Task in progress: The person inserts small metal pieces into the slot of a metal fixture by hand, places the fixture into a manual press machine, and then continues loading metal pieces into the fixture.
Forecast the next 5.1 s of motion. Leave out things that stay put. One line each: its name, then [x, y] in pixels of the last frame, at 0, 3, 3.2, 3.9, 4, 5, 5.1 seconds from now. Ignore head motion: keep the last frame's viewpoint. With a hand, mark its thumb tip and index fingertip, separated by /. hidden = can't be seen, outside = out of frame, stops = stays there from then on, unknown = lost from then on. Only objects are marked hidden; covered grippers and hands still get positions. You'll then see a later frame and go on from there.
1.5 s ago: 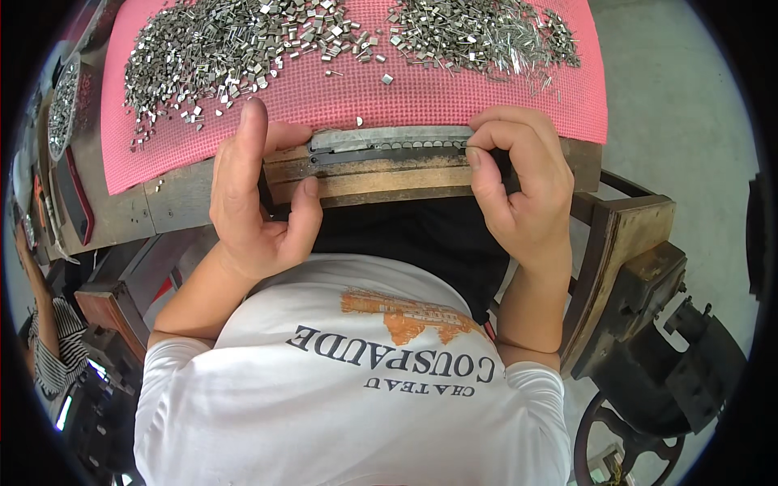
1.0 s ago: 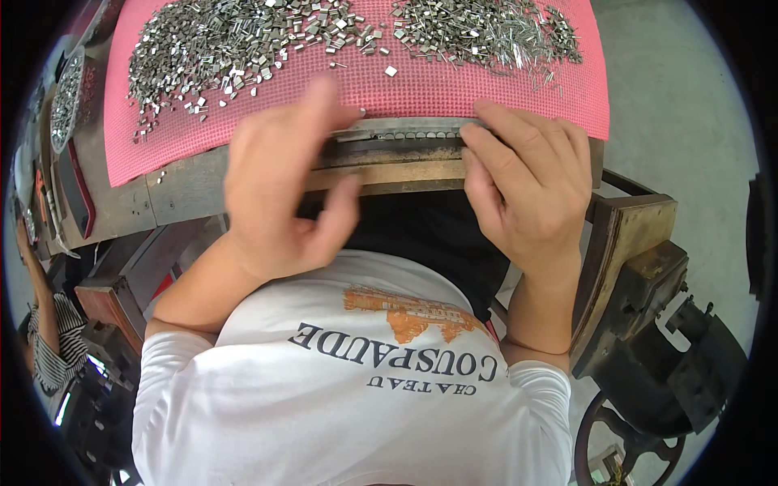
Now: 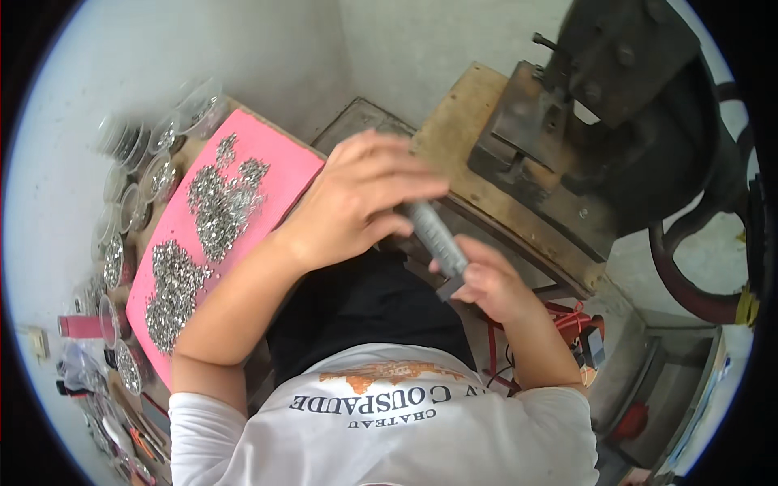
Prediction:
hinged metal fixture: [434, 239] [503, 134] [453, 184] [238, 275] [239, 274] [209, 299] [207, 299]
press handwheel with yellow rag: [723, 219] hidden [731, 201] stops
left hand: [406, 233]/[432, 190] [496, 143]/[461, 104] [442, 189]/[431, 156] [287, 289]/[258, 266] [282, 290]/[256, 268] [232, 349]/[203, 353] [231, 349]/[202, 351]

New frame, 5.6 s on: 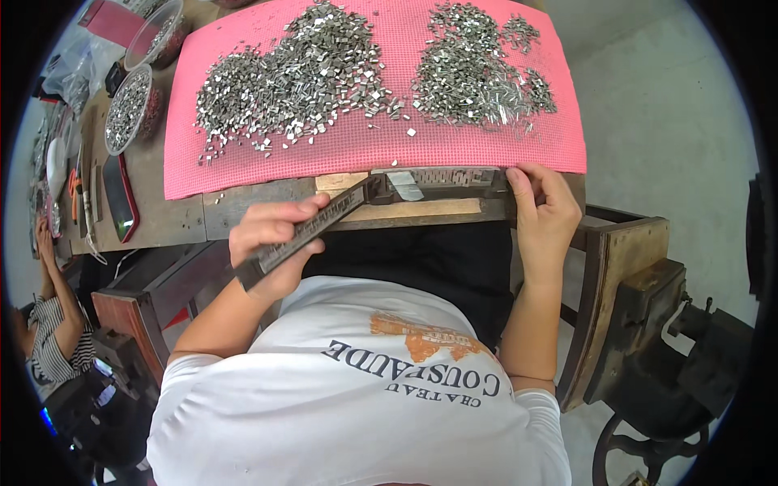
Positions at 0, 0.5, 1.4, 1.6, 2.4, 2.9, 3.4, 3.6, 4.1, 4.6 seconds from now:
linked metal watch band: [457, 177] [451, 177] [441, 176] [459, 181] [479, 172] outside hidden hidden hidden hidden
left hand: [323, 243]/[283, 231] [322, 246]/[282, 228] [409, 194]/[425, 145] [425, 190]/[455, 153] [434, 186]/[459, 137] [371, 351]/[412, 252] outside outside outside unknown
right hand: [512, 173]/[522, 166] [409, 160]/[399, 159] [473, 187]/[474, 169] [479, 189]/[482, 173] [510, 160]/[507, 152] outside [545, 16]/[540, 12] [549, 37]/[544, 33] [535, 53]/[533, 50] [517, 50]/[524, 51]

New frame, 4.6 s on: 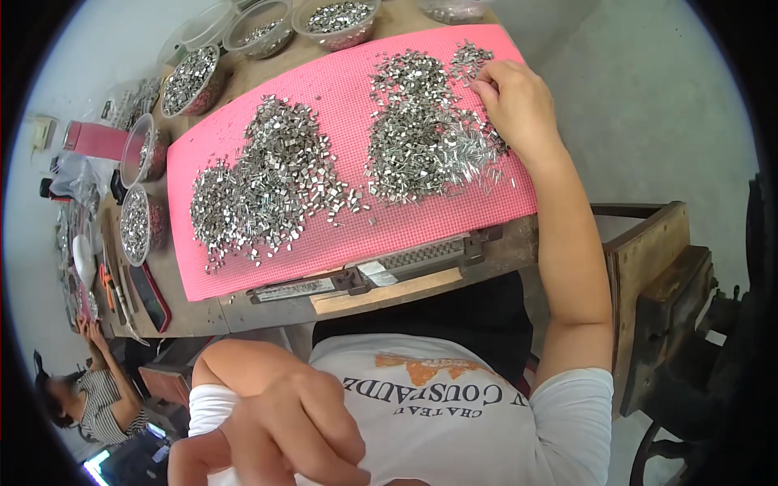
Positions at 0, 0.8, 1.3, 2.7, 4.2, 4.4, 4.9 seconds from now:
left hand: outside [334, 107]/[365, 97] [335, 97]/[333, 87] [386, 227]/[391, 218] [420, 198]/[419, 175] [346, 89]/[337, 70] [353, 79]/[346, 71]
right hand: [475, 84]/[483, 81] [493, 84]/[498, 81] [505, 82]/[504, 78] [470, 249]/[467, 236] [460, 151]/[458, 146] [396, 85]/[395, 77] [373, 73]/[372, 70]

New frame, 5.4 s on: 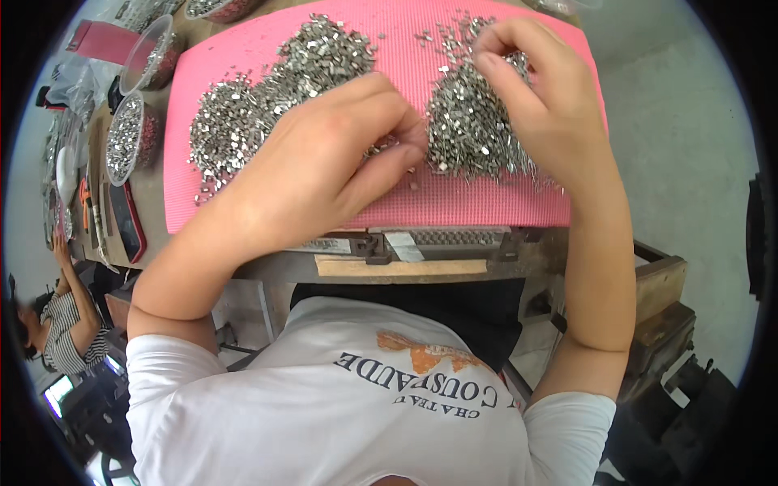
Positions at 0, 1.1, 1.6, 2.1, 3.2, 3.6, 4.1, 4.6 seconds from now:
left hand: [396, 153]/[399, 142] [446, 241]/[456, 236] [447, 237]/[459, 232] [443, 235]/[472, 211] [362, 267]/[375, 245] [308, 231]/[301, 210] [268, 201]/[271, 195] [284, 188]/[275, 180]
right hand: [487, 62]/[484, 51] [502, 240]/[509, 234] [489, 240]/[493, 234] [492, 245]/[495, 236] [499, 248]/[509, 222] [507, 244]/[513, 211] [370, 217]/[357, 212] [326, 187]/[318, 183]

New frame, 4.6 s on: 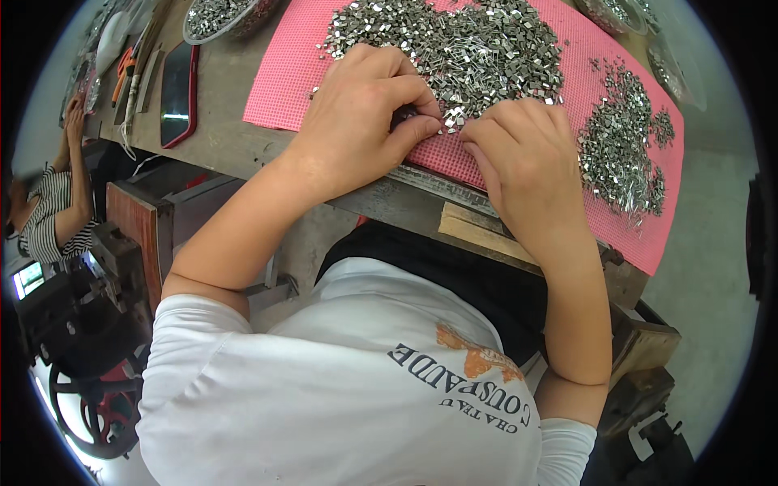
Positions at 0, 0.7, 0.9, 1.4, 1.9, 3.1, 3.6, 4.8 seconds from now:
left hand: [424, 125]/[421, 112] [417, 124]/[427, 105] [414, 124]/[424, 110] [425, 128]/[438, 124] [408, 122]/[413, 114] [532, 218]/[547, 212] [527, 221]/[543, 220] [522, 228]/[542, 217]
right hand: [476, 144]/[475, 137] [460, 139]/[468, 131] [460, 135]/[467, 128] [498, 140]/[506, 130] [586, 248]/[591, 244] [563, 243]/[572, 239] [565, 239]/[576, 236] [572, 244]/[580, 239]

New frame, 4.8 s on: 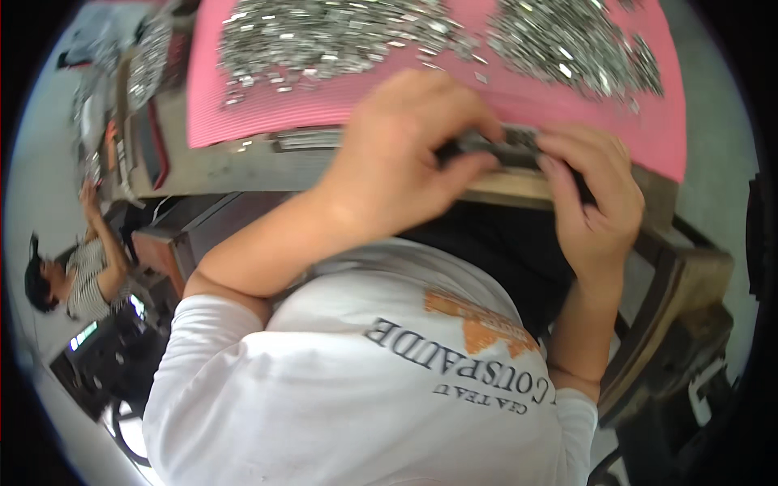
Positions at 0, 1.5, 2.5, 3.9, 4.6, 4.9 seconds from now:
small metal link piece: hidden hidden hidden [564, 148] [532, 147] [532, 147]
left hand: [469, 152]/[481, 131] [273, 89]/[277, 87] [262, 93]/[270, 84] [271, 81]/[265, 80] [278, 97]/[270, 89] [395, 115]/[398, 103]
right hand: [545, 155]/[548, 144] [312, 56]/[318, 56] [317, 47]/[317, 42] [570, 152]/[571, 145] [546, 156]/[545, 142] [549, 159]/[548, 146]

